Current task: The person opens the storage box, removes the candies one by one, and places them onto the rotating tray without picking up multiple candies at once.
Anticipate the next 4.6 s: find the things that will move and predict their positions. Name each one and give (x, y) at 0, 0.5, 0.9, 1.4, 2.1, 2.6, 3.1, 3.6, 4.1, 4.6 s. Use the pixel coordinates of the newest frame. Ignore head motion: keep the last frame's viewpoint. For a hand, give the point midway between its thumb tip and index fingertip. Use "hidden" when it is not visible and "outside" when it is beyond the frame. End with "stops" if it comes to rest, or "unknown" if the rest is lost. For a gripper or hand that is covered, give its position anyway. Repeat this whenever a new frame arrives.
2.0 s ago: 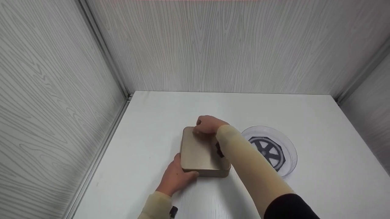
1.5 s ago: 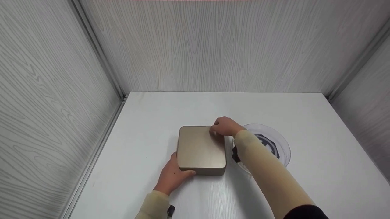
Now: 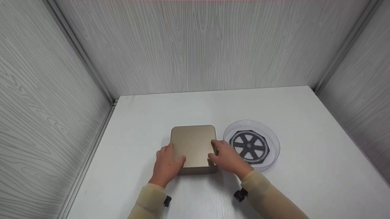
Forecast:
gold square tin lid: (193, 146) (192, 145) (180, 144) (156, 148) (137, 154) (139, 158) (139, 162) stops
left hand: (176, 146) (176, 147) (164, 145) (139, 149) (122, 156) (124, 159) (124, 161) (130, 157) (160, 144) (184, 147)
right hand: (208, 144) (206, 144) (193, 144) (167, 151) (149, 157) (152, 160) (153, 161) (152, 156) (175, 142) (197, 139)

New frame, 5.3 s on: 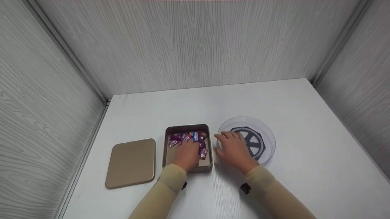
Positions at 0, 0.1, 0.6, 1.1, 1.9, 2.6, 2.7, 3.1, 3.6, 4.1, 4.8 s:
purple wrapped candy: hidden hidden hidden hidden (199, 143) (208, 146) (212, 148) (221, 146) (234, 144) (236, 146) hidden
left hand: (195, 147) (194, 146) (194, 144) (192, 145) (199, 141) (210, 140) (212, 140) (212, 142) (208, 145) (205, 146) (202, 148)
right hand: (214, 138) (215, 138) (214, 140) (213, 141) (206, 143) (208, 147) (209, 146) (218, 143) (233, 141) (232, 141) (226, 143)

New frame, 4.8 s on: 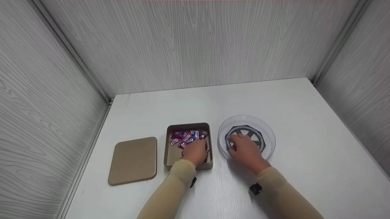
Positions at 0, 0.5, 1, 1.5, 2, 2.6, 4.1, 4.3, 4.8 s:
magenta wrapped candy: hidden hidden (204, 143) (208, 146) (216, 146) (228, 142) (240, 142) (240, 143) hidden
left hand: (203, 146) (201, 145) (201, 142) (205, 139) (212, 137) (214, 141) (188, 149) (187, 154) (184, 152)
right hand: (227, 141) (225, 142) (220, 143) (213, 145) (212, 144) (223, 140) (236, 140) (236, 140) (234, 142)

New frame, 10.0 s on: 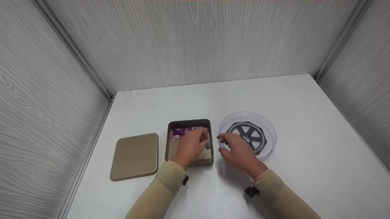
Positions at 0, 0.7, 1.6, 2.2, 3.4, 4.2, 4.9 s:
blue wrapped candy: (208, 145) (219, 146) (234, 143) (234, 144) hidden hidden hidden
purple wrapped candy: hidden hidden hidden (202, 139) (203, 137) (217, 139) (230, 139)
left hand: (205, 136) (214, 139) (205, 139) (198, 137) (202, 137) (214, 137) (214, 141)
right hand: (216, 140) (214, 144) (232, 139) (233, 140) (223, 141) (215, 141) (228, 138)

